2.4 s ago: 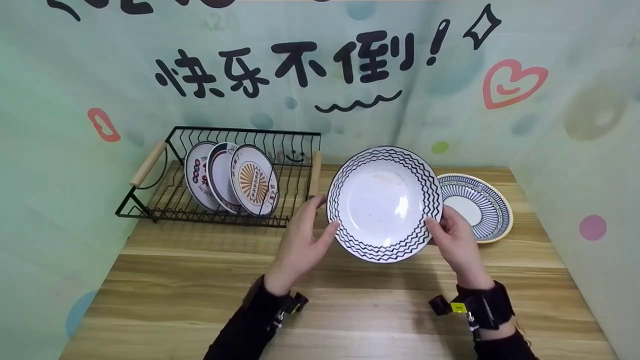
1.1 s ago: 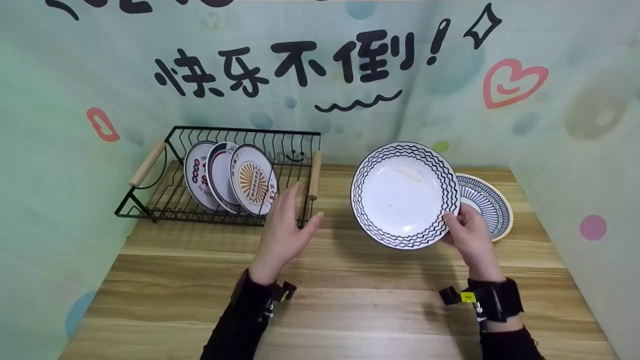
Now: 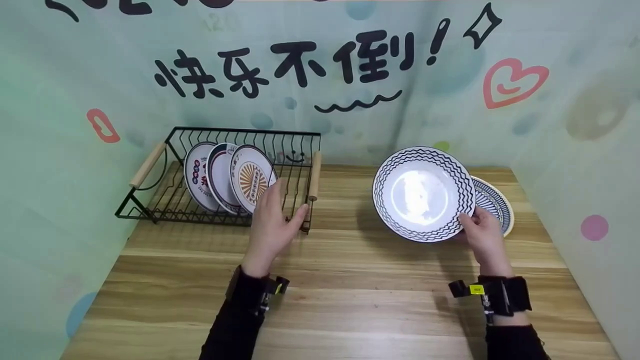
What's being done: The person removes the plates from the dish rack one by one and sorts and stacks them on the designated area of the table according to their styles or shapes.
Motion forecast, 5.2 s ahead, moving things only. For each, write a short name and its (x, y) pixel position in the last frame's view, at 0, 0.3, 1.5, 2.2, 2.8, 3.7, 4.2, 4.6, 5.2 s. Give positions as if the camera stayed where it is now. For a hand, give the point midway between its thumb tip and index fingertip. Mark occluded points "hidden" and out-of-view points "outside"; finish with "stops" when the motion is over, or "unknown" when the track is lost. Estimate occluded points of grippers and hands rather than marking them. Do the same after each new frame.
white deep plate with black wavy rim: (424, 194) (431, 194) (457, 196) (466, 199) (470, 201) stops
right hand: (458, 204) (464, 207) (487, 211) (492, 215) (497, 217) unknown

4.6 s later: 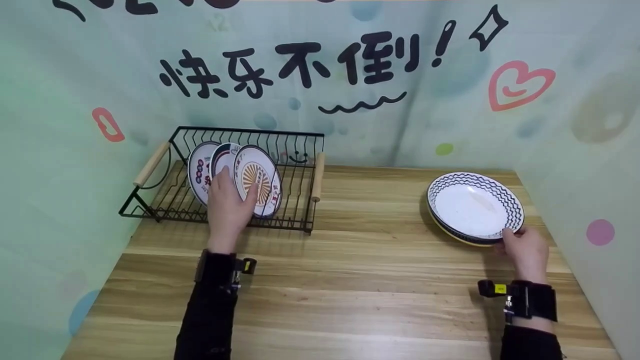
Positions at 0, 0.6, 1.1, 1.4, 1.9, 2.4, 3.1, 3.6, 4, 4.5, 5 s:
small plate with orange sunburst: (258, 181) (258, 181) (258, 181) (258, 181) (258, 181) (257, 180) (257, 180) (256, 180) (252, 175) (247, 172) (241, 163)
left hand: (238, 168) (238, 164) (234, 165) (235, 166) (234, 165) (237, 170) (235, 173) (235, 171) (230, 168) (224, 165) (213, 160)
right hand: (504, 226) (504, 231) (502, 236) (503, 237) (516, 212) (510, 203) (493, 199) (479, 201) (462, 202) (456, 202) (449, 202)

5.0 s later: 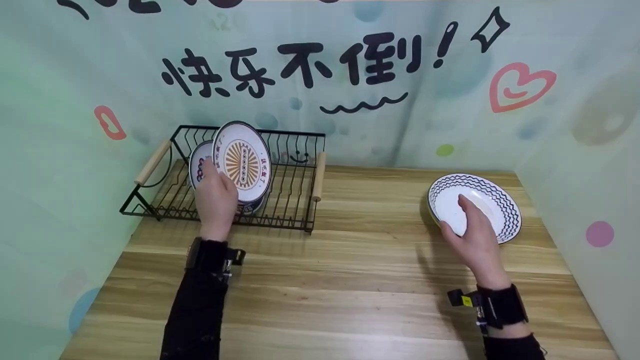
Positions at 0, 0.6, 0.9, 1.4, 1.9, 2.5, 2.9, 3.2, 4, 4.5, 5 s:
small plate with orange sunburst: (242, 162) (246, 156) (252, 158) (262, 161) (283, 168) (306, 178) (322, 186) (335, 193) (359, 213) (369, 221) (371, 225)
left hand: (215, 159) (216, 157) (222, 160) (232, 166) (251, 172) (273, 178) (288, 185) (299, 188) (324, 201) (333, 206) (334, 209)
right hand: (450, 203) (444, 202) (442, 201) (437, 200) (432, 200) (422, 201) (418, 202) (413, 203) (409, 205) (407, 206) (409, 211)

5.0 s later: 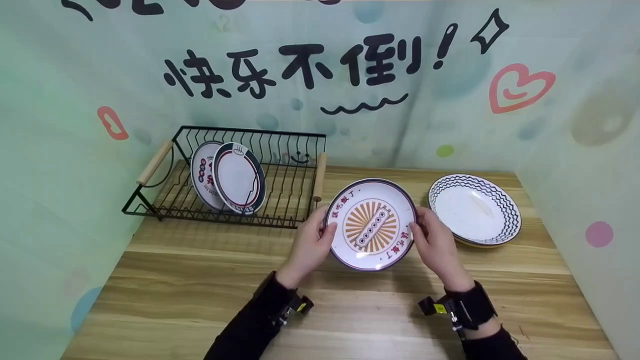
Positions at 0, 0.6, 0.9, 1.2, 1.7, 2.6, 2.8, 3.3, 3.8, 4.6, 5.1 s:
small plate with orange sunburst: (371, 225) (374, 225) (376, 222) (380, 219) (382, 217) (381, 220) (381, 220) (381, 222) (379, 223) (380, 220) (378, 217)
left hand: (334, 208) (336, 208) (334, 204) (328, 199) (310, 189) (287, 181) (282, 180) (268, 176) (257, 174) (239, 167) (228, 164)

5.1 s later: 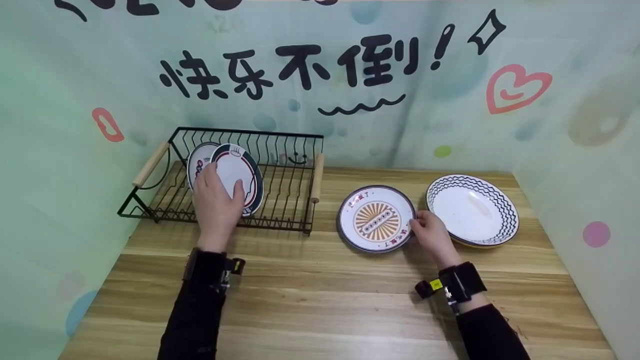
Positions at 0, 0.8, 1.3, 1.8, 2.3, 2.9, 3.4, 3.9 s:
left hand: (225, 165) (216, 156) (214, 156) (216, 156) (215, 156) (212, 156) (212, 157) (214, 161)

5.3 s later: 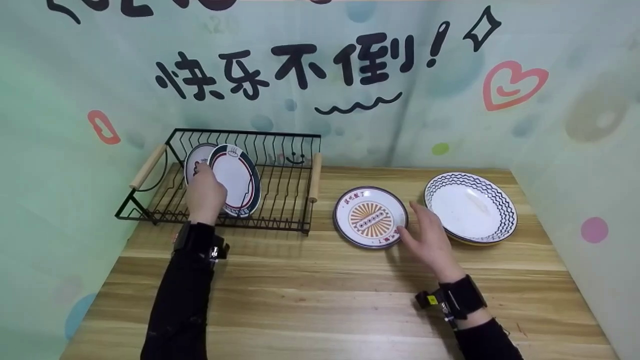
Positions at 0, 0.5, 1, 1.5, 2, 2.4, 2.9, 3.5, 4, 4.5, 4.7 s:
plate with dark green rim and red ring: (234, 180) (231, 178) (227, 174) (223, 170) (222, 163) (231, 160) (237, 156) (249, 159) (262, 163) (277, 169) (283, 172)
left hand: (205, 166) (205, 167) (202, 167) (197, 160) (194, 159) (200, 156) (205, 154) (216, 160) (228, 166) (242, 173) (248, 176)

